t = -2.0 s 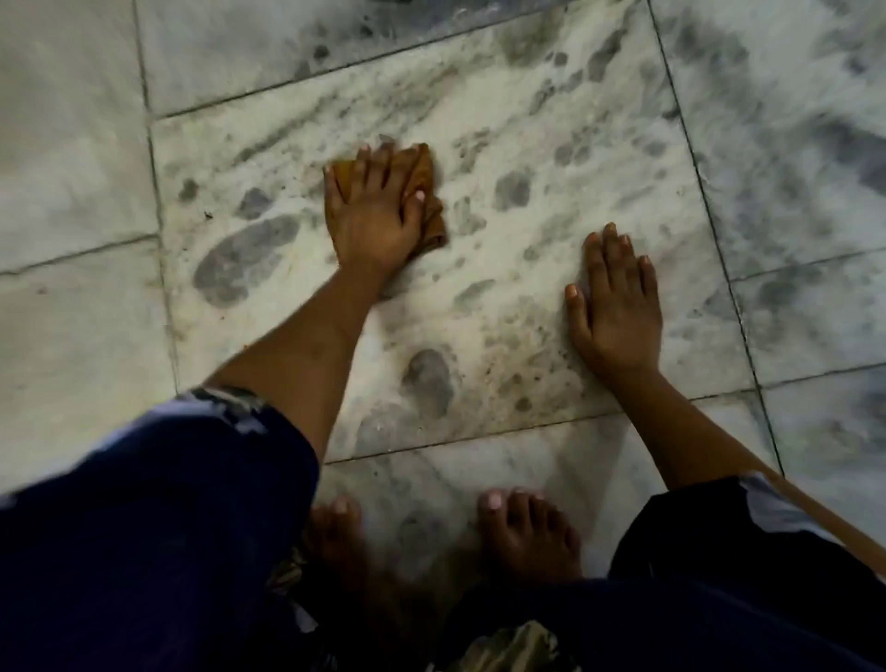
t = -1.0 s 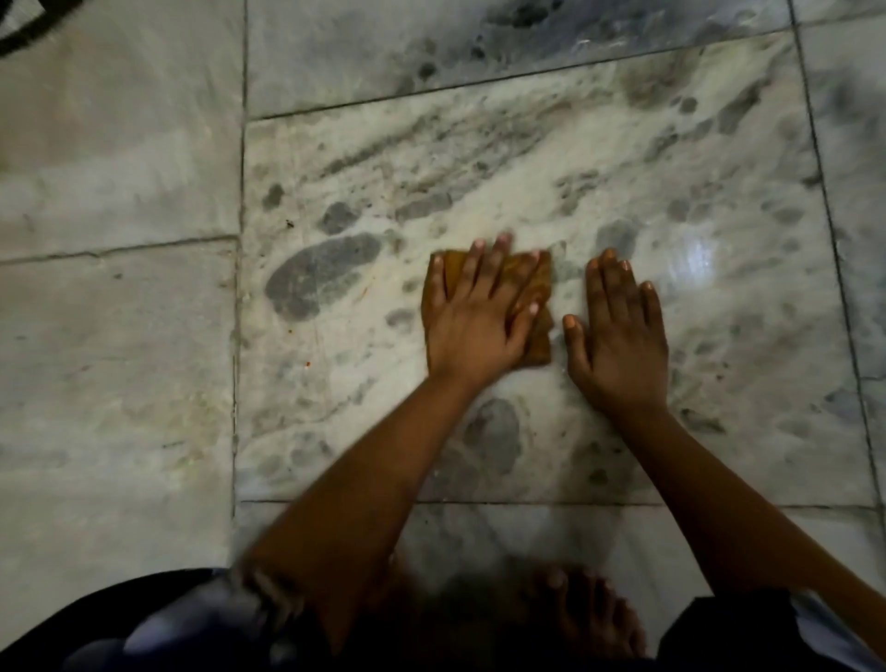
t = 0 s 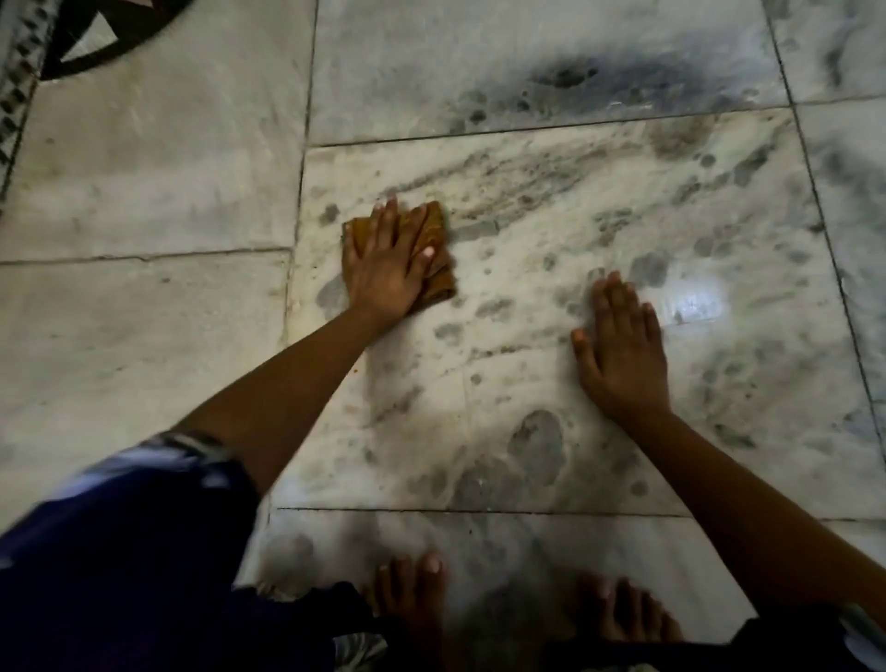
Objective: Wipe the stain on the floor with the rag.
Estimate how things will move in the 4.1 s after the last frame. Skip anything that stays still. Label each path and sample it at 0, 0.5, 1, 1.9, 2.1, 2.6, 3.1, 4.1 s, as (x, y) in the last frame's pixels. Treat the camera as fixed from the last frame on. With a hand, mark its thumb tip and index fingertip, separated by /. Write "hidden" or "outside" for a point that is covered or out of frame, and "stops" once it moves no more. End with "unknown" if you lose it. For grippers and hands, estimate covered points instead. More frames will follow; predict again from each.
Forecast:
mustard-brown patterned rag: (399, 256) (392, 241) (405, 345) (345, 201) (410, 235) (323, 379) (373, 398) (374, 434)
left hand: (430, 250)/(419, 210) (416, 230)/(415, 198) (428, 352)/(445, 315) (371, 182)/(367, 149) (439, 232)/(441, 194) (352, 370)/(354, 331) (401, 400)/(411, 363) (423, 455)/(415, 394)
right hand: (578, 330)/(601, 284) (496, 306)/(504, 258) (494, 311)/(503, 262) (495, 358)/(514, 309) (498, 355)/(511, 309) (527, 382)/(539, 333) (534, 391)/(548, 340) (533, 391)/(546, 340)

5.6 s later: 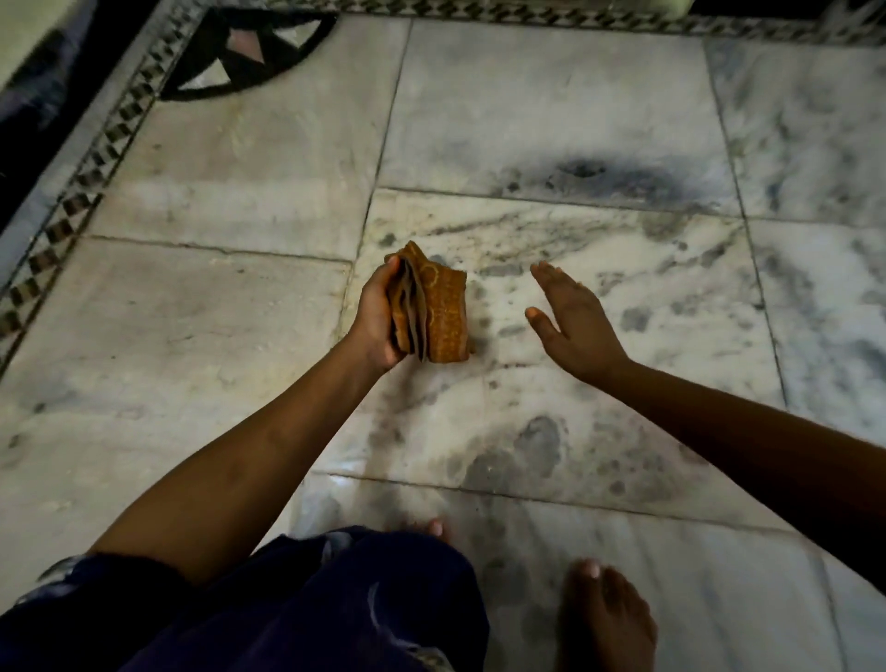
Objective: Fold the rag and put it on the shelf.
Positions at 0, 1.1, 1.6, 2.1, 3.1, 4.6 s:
mustard-brown patterned rag: (429, 306) outside hidden hidden hidden hidden
left hand: (393, 259)/(437, 268) outside unknown
right hand: (530, 308)/(535, 266) outside unknown

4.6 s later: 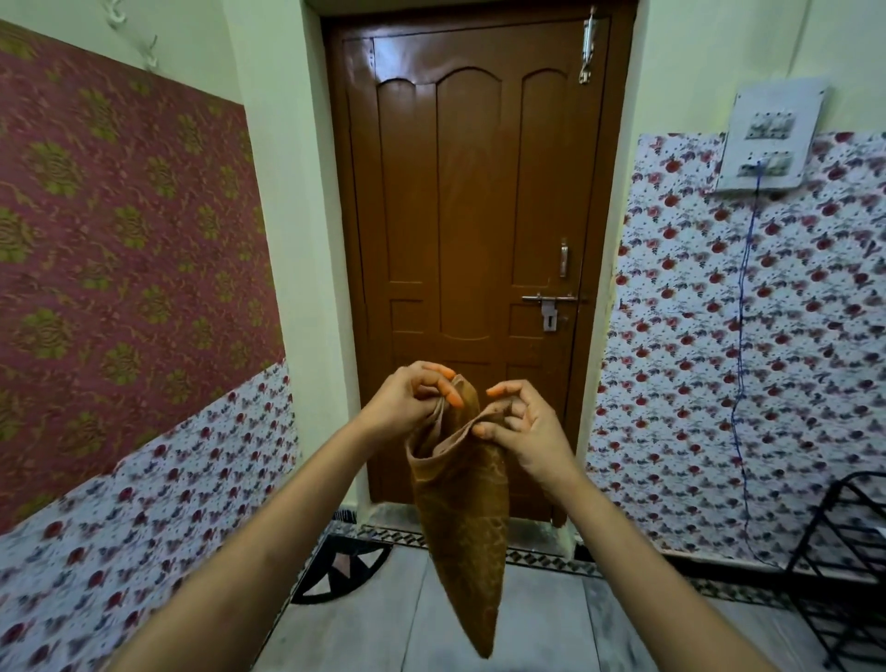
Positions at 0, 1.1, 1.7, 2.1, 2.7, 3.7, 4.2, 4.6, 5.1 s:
mustard-brown patterned rag: (461, 499) (491, 503) (445, 452) (441, 459) (448, 465) (467, 519) (473, 524) (452, 543) (502, 563)
left hand: (449, 400)/(460, 403) (484, 441)/(478, 431) (438, 332)/(446, 335) (380, 368)/(388, 377) (453, 391)/(462, 399) (442, 482)/(427, 486) (449, 496)/(448, 498) (432, 494)/(422, 499) (479, 535)/(470, 528)
right hand: (473, 431)/(486, 397) (473, 419)/(478, 421) (460, 513)/(460, 506) (503, 496)/(503, 493) (497, 504)/(491, 521) (493, 480)/(468, 483) (506, 477)/(482, 481) (468, 511)/(466, 532) (526, 548)/(529, 550)

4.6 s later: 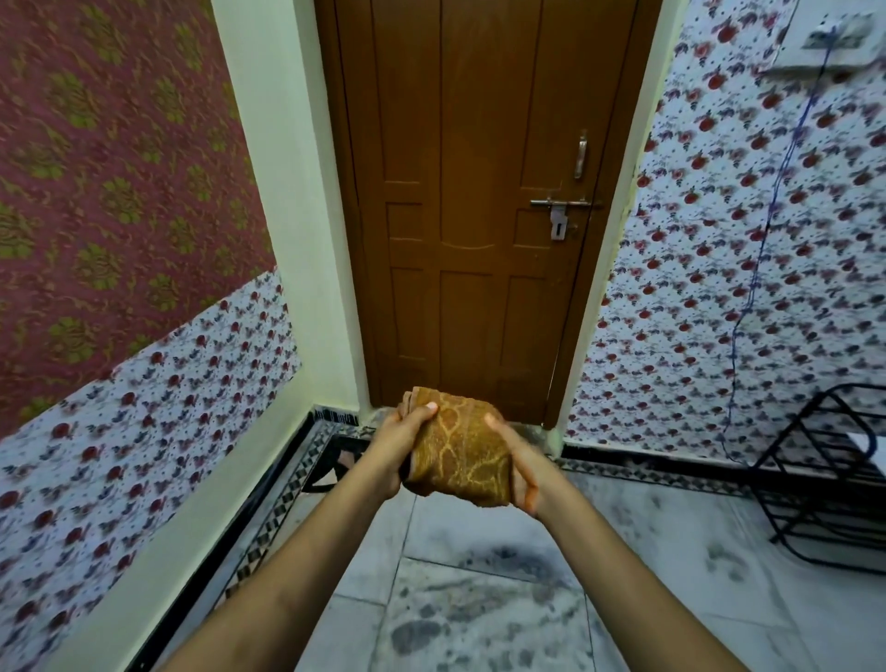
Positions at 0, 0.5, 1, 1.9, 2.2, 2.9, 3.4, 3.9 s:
mustard-brown patterned rag: (458, 448) (507, 465) (713, 474) outside outside outside outside outside
left hand: (439, 401)/(427, 407) (485, 440)/(475, 434) (694, 446)/(664, 441) outside outside outside outside outside
right hand: (476, 418)/(473, 438) (531, 453)/(533, 454) (749, 462)/(736, 458) outside outside outside outside outside

